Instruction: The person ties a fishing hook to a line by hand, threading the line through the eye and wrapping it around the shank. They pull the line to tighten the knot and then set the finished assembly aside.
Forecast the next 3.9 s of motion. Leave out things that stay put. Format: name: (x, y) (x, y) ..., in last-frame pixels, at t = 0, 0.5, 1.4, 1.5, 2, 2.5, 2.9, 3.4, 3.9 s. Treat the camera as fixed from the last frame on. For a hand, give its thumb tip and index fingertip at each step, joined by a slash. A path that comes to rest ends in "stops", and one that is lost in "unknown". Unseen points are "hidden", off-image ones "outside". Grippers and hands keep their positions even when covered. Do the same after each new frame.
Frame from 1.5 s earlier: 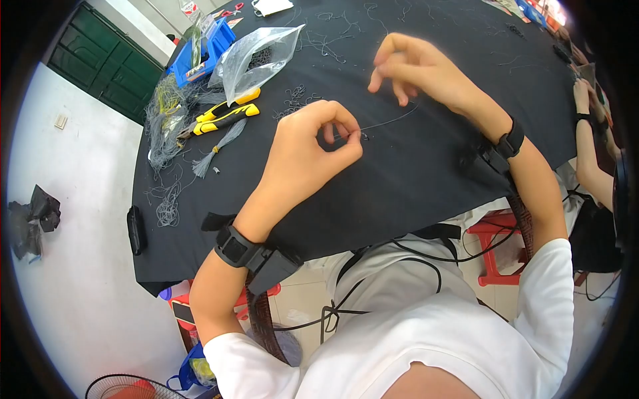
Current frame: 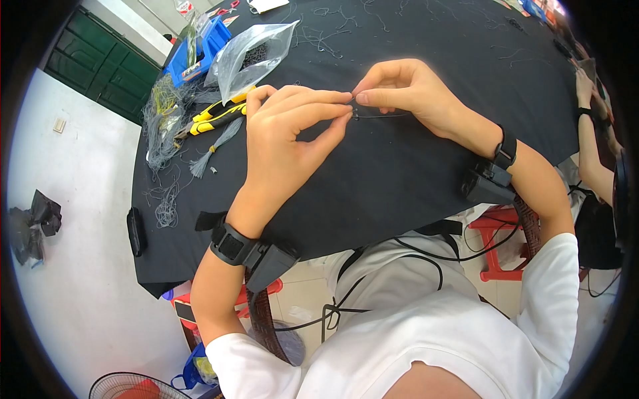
small dark fishing hook: (355, 113) (355, 112) (352, 115) (351, 116) (353, 114) (351, 115) (351, 113) (351, 106) (335, 100)
thin gray fishing line: (377, 117) (377, 116) (354, 124) (352, 125) (355, 125) (359, 125) (367, 130) (351, 123) (345, 117)
left hand: (338, 117)/(343, 111) (340, 118)/(341, 114) (341, 120)/(340, 114) (341, 120)/(339, 114) (341, 121)/(339, 115) (340, 122)/(337, 116) (339, 119)/(336, 114) (340, 106)/(337, 104) (325, 101)/(323, 97)
right hand: (362, 99)/(359, 100) (363, 103)/(358, 103) (359, 124)/(357, 119) (359, 124)/(358, 118) (361, 122)/(362, 119) (361, 118)/(362, 116) (358, 109)/(361, 110) (355, 122)/(357, 122) (359, 111)/(360, 112)

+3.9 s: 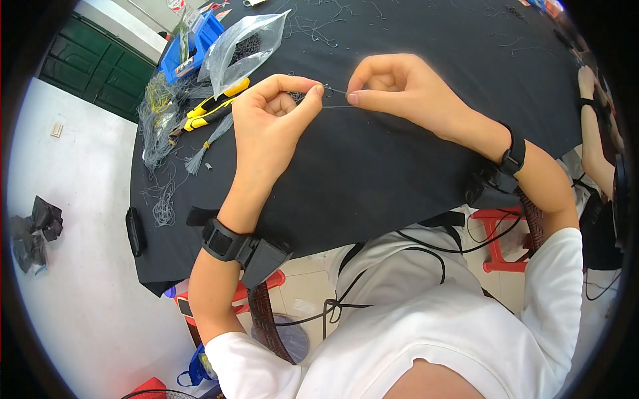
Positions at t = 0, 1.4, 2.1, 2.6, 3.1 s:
small dark fishing hook: (329, 90) (360, 106) (344, 91) (349, 96) (370, 112)
thin gray fishing line: (339, 107) (382, 112) (362, 140) (357, 116) (381, 117)
left hand: (318, 90)/(316, 87) (342, 114)/(343, 103) (331, 95)/(330, 87) (338, 105)/(336, 92) (342, 119)/(348, 105)
right hand: (354, 100)/(356, 101) (361, 89)/(361, 91) (354, 115)/(364, 117) (367, 108)/(371, 101) (366, 87)/(370, 84)

